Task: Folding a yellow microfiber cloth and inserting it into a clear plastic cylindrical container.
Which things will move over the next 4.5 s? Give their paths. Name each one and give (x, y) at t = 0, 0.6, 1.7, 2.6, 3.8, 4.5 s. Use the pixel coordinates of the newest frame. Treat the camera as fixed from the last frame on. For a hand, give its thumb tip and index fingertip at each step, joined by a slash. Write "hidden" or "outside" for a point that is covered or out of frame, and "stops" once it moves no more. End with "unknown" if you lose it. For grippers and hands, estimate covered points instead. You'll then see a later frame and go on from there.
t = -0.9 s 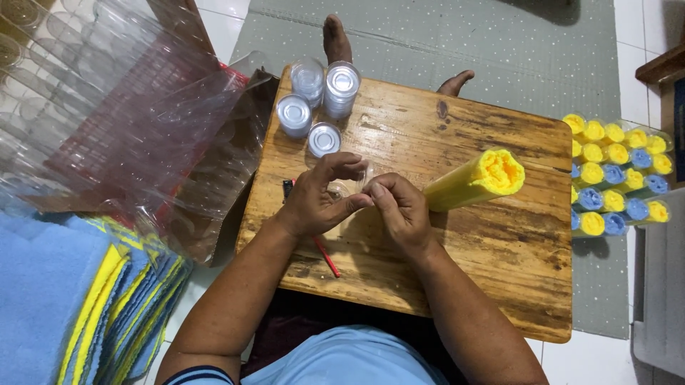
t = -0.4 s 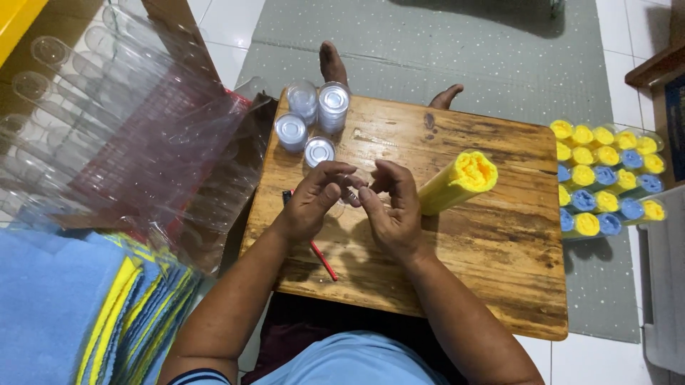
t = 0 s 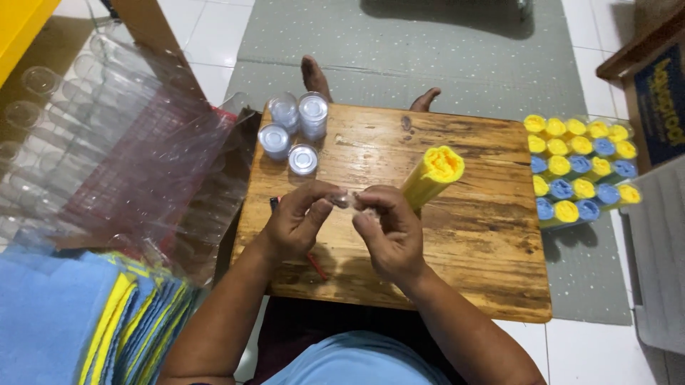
clear plastic tube with rolled yellow cloth: (430, 178) (430, 178) (423, 185) (598, 216) (605, 219) (591, 224)
clear round plastic lid: (344, 199) (485, 160) (441, 155) (628, 207) (620, 211) (607, 217)
left hand: (331, 200)/(345, 191) (446, 195)/(439, 127) (432, 146)/(451, 136) (637, 208)/(650, 176) (591, 223)/(596, 219) (589, 221)/(597, 215)
right hand: (358, 215)/(363, 195) (480, 174)/(497, 148) (426, 190)/(429, 165) (579, 223)/(633, 204) (603, 223)/(640, 202) (582, 229)/(613, 218)

